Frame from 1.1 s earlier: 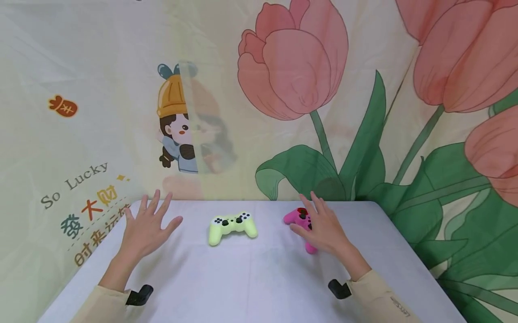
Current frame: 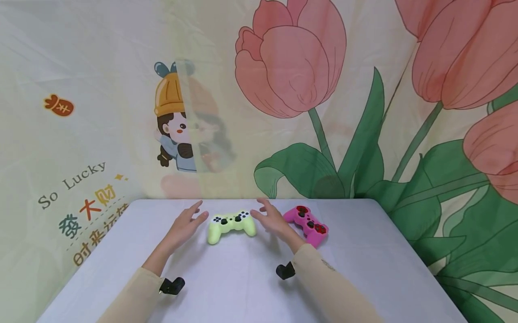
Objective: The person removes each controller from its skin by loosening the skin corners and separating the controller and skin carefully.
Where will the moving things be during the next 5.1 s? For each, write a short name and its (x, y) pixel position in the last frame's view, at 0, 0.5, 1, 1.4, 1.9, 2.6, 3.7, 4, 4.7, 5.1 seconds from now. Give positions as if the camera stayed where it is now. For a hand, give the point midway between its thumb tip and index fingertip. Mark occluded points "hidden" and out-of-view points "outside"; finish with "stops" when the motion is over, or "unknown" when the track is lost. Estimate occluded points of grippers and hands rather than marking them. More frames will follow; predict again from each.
white game controller: (231, 222) (231, 222) (231, 222) (231, 221) (233, 222) (250, 232) (266, 258) (266, 258) (266, 262) (265, 264)
light green silicone controller skin: (231, 225) (231, 225) (231, 225) (231, 225) (233, 227) (250, 238) (266, 262) (266, 263) (266, 267) (265, 270)
left hand: (202, 208) (209, 216) (211, 220) (212, 220) (214, 221) (231, 230) (246, 254) (247, 254) (254, 255) (254, 260)
right hand: (252, 205) (246, 210) (244, 211) (243, 213) (245, 217) (265, 229) (281, 255) (281, 254) (279, 254) (278, 259)

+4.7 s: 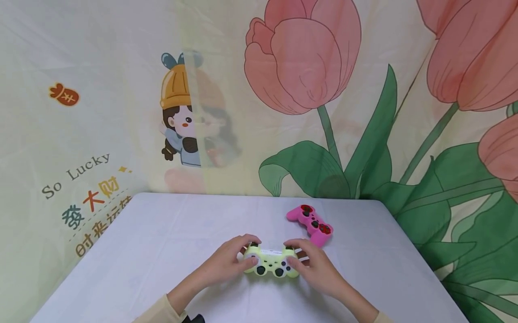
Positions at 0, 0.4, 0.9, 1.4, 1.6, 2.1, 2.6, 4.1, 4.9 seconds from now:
white game controller: (271, 261) (270, 264) (269, 267) (268, 271) (268, 272) (268, 273) (269, 274) (268, 276) (270, 267)
light green silicone controller skin: (270, 266) (269, 269) (268, 274) (267, 277) (267, 278) (268, 280) (268, 279) (267, 282) (269, 274)
left hand: (258, 254) (258, 259) (256, 266) (255, 271) (255, 272) (254, 275) (254, 275) (253, 278) (255, 268)
right hand: (283, 253) (283, 259) (276, 263) (277, 272) (279, 273) (279, 277) (280, 277) (286, 280) (290, 272)

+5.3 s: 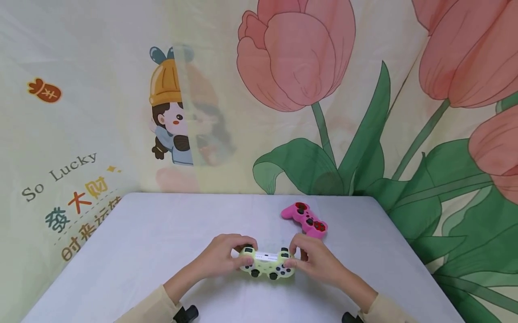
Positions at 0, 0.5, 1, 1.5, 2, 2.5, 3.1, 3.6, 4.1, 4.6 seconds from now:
left hand: (254, 260) (254, 255) (255, 255) (255, 251) stops
right hand: (287, 262) (282, 256) (277, 256) (277, 256) (279, 255) (282, 254) (289, 258) stops

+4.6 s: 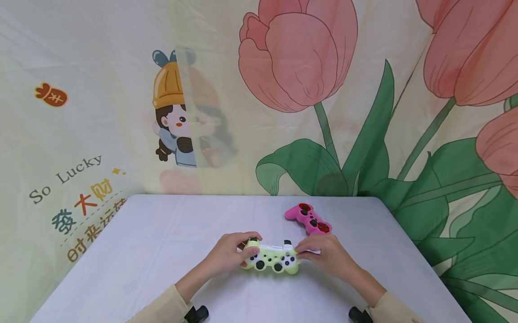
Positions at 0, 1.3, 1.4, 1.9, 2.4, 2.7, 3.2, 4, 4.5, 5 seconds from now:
white game controller: (271, 255) (271, 255) (271, 255) (270, 254) (271, 255) (271, 255) (270, 255) (269, 261) (269, 265) (269, 267)
light green silicone controller skin: (270, 260) (271, 260) (271, 260) (270, 260) (270, 261) (270, 261) (269, 261) (269, 267) (270, 270) (269, 272)
left hand: (259, 249) (258, 248) (258, 247) (258, 247) (258, 248) (258, 248) (258, 249) (261, 252) (258, 262) (255, 258)
right hand: (296, 257) (303, 275) (303, 277) (302, 273) (295, 253) (282, 247) (273, 248) (275, 259) (275, 264) (276, 266)

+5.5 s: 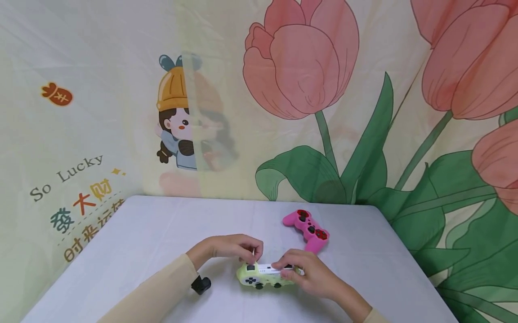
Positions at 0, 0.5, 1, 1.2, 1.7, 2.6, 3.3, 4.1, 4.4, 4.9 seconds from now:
left hand: (251, 264) (250, 266) (250, 267) (251, 266) (247, 264) (239, 266) (243, 258) (257, 264) stops
right hand: (275, 273) (276, 274) (276, 277) (276, 276) (276, 274) (274, 268) (273, 266) (273, 263) stops

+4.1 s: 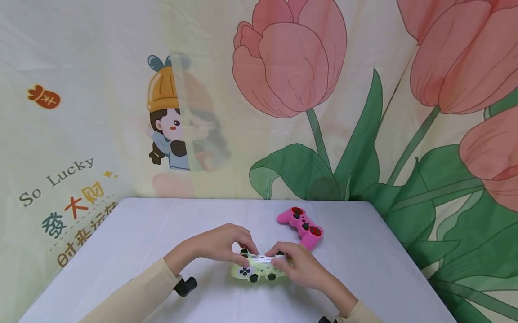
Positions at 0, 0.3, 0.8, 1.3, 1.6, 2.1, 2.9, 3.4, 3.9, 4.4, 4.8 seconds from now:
left hand: (251, 263) (251, 262) (249, 262) (250, 261) (247, 260) (239, 259) (236, 259) (237, 256) (238, 254) (237, 256) (235, 259)
right hand: (267, 261) (266, 259) (266, 258) (266, 258) (266, 258) (266, 258) (265, 253) stops

